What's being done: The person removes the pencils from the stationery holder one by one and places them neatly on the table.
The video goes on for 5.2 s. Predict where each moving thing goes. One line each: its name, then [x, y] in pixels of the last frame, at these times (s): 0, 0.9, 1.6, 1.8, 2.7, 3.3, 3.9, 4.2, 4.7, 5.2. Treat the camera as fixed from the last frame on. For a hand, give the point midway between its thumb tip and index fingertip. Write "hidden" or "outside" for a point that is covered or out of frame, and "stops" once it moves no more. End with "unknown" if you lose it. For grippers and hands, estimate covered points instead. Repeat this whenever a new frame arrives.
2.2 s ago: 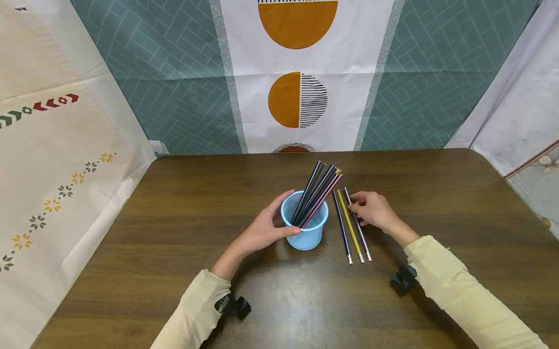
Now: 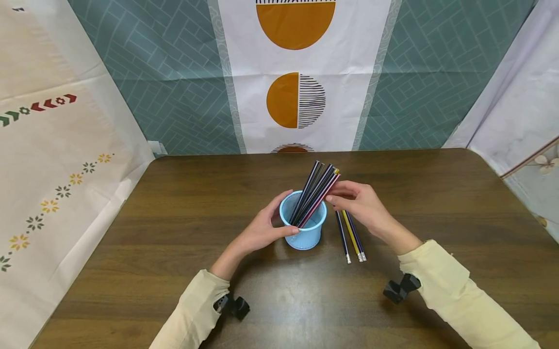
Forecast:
red striped pencil: [318, 205] [319, 204] [324, 202] [326, 197] [332, 180] [338, 184] [352, 191] [359, 195] [363, 205] [364, 214]
right hand: [324, 194] [323, 193] [328, 194] [327, 190] [333, 165] [336, 162] [347, 162] [352, 166] [353, 175] [354, 186]

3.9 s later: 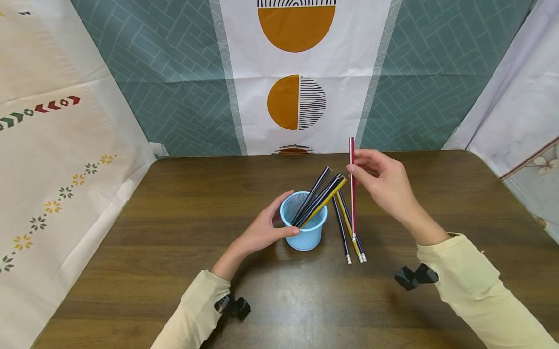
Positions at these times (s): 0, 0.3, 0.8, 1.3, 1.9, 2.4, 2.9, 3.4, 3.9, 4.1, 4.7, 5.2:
red striped pencil: [353, 191] [360, 195] [364, 205] [365, 214] [365, 222] [364, 226] stops
right hand: [347, 163] [352, 166] [353, 176] [354, 187] [356, 197] [354, 202] [353, 203] [354, 204] [355, 204] [354, 204] [352, 200] [340, 204]

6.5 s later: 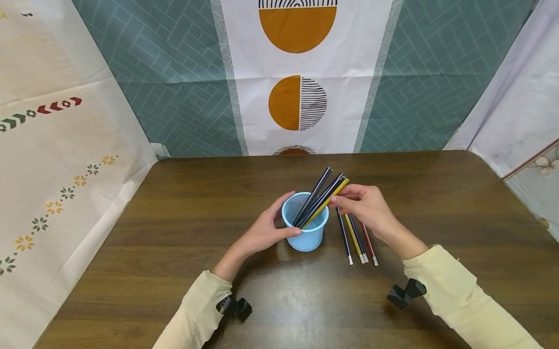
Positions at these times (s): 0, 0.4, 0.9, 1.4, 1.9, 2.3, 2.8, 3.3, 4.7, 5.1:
yellow striped pencil: [323, 207] [325, 204] [328, 207] [333, 200] [339, 190] [345, 182] [350, 178] [354, 185] [371, 208] [374, 212]
right hand: [329, 198] [330, 196] [333, 198] [339, 191] [346, 177] [351, 166] [355, 158] [353, 162] [362, 182] [364, 187]

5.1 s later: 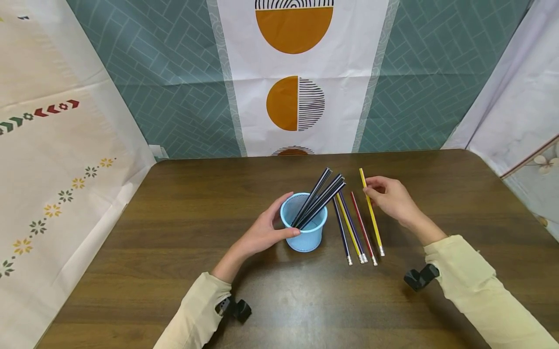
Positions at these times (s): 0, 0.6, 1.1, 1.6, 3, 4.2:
yellow striped pencil: [372, 212] [378, 220] [377, 224] [376, 224] [379, 230] [379, 230]
right hand: [363, 187] [365, 197] [363, 201] [363, 203] [361, 196] [330, 202]

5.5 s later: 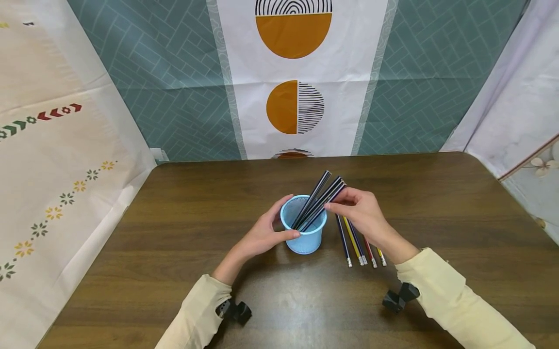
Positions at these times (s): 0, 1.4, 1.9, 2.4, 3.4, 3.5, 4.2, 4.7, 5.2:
dark blue striped pencil: [321, 209] [335, 190] [334, 184] [341, 177] [351, 198] [353, 199] [363, 209] [369, 217] [378, 216]
right hand: [326, 204] [339, 181] [340, 174] [346, 164] [345, 180] [347, 181] [355, 186] [357, 191] [366, 193]

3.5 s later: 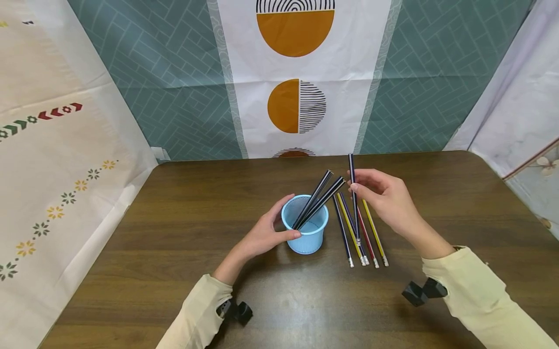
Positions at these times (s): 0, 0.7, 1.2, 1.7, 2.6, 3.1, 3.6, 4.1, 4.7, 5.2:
dark blue striped pencil: [355, 201] [365, 210] [371, 218] [380, 218] [384, 226] [383, 227] [383, 228] [382, 228] stops
right hand: [349, 182] [356, 186] [359, 192] [368, 194] [372, 203] [372, 205] [372, 207] [371, 206] [358, 198] [338, 198]

